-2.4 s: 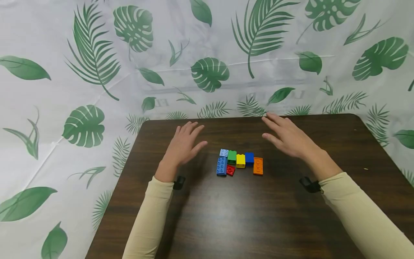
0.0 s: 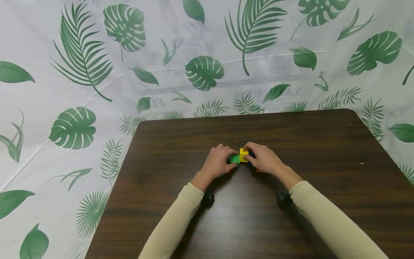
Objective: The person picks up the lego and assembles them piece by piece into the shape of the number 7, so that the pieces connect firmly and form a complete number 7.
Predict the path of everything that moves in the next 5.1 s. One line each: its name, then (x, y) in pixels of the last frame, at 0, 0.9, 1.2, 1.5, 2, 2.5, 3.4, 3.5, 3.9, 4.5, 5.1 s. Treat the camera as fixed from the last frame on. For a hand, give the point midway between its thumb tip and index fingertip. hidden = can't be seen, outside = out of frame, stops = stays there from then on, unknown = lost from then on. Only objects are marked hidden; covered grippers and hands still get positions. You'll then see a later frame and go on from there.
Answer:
green square brick: (235, 159) (236, 162) (237, 163) (236, 164) (237, 166) (237, 166) (238, 168) (238, 168) hidden hidden hidden
right hand: (245, 154) (246, 150) (241, 153) (239, 156) (237, 157) (238, 158) (239, 158) (239, 158) (238, 159) (239, 159) (248, 151)

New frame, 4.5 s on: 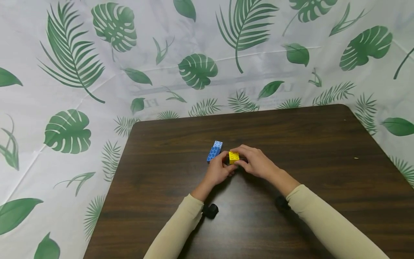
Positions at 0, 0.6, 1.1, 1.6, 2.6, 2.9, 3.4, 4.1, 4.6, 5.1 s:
dark blue square brick: (248, 157) (248, 157) (249, 156) (250, 157) (244, 144) (239, 146) (235, 150) stops
right hand: (235, 157) (244, 150) (247, 152) (248, 153) (247, 143) (242, 146) (236, 148) stops

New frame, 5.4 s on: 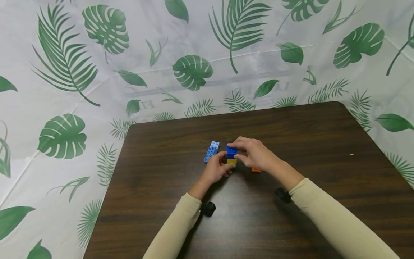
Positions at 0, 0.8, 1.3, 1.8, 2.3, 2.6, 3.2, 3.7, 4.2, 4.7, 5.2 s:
orange flat rectangular brick: (256, 170) (256, 170) (256, 170) (255, 160) (254, 151) (250, 145) (233, 137) (226, 147) stops
left hand: (237, 160) (236, 161) (235, 161) (235, 159) (236, 151) (237, 152) stops
right hand: (233, 152) (234, 152) (258, 152) (259, 164) (255, 154) (253, 145) (237, 140) (231, 147) stops

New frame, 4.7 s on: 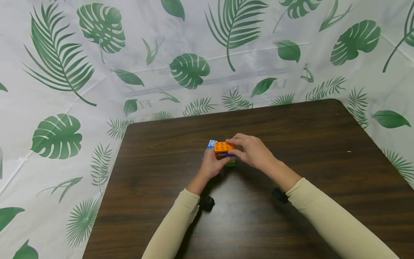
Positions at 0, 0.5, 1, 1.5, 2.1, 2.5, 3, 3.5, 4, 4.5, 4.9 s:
small red flat brick: hidden hidden hidden (217, 158) (217, 158) (216, 158) (210, 172) (210, 174) (213, 178) (215, 179) (216, 181)
light blue long brick: (208, 153) (208, 153) (208, 153) (208, 153) (208, 153) (208, 153) (213, 161) (210, 163) (211, 166) stops
left hand: (234, 153) (234, 153) (234, 154) (226, 153) (200, 154) (209, 155) (212, 158) (207, 169) (214, 179) (216, 180) (219, 182)
right hand: (229, 147) (229, 147) (230, 148) (233, 149) (216, 177) (214, 173) (212, 183) (213, 169) (215, 172) (217, 172) (218, 172)

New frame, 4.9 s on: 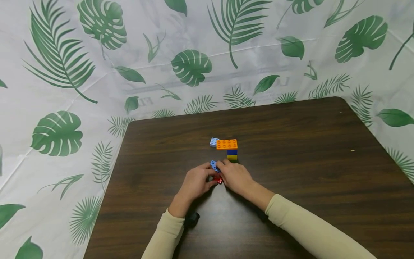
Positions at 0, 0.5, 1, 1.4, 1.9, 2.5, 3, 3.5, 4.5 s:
small red flat brick: (218, 179) (212, 176) (208, 152) (211, 147) (212, 145) (212, 150) stops
light blue long brick: (215, 166) (215, 168) (219, 174) (223, 179) (226, 138) (217, 142) stops
left hand: (220, 181) (214, 178) (211, 150) (211, 143) (213, 141) (210, 138) (215, 140) stops
right hand: (220, 171) (221, 173) (224, 177) (226, 180) (230, 141) (219, 144) (224, 136) stops

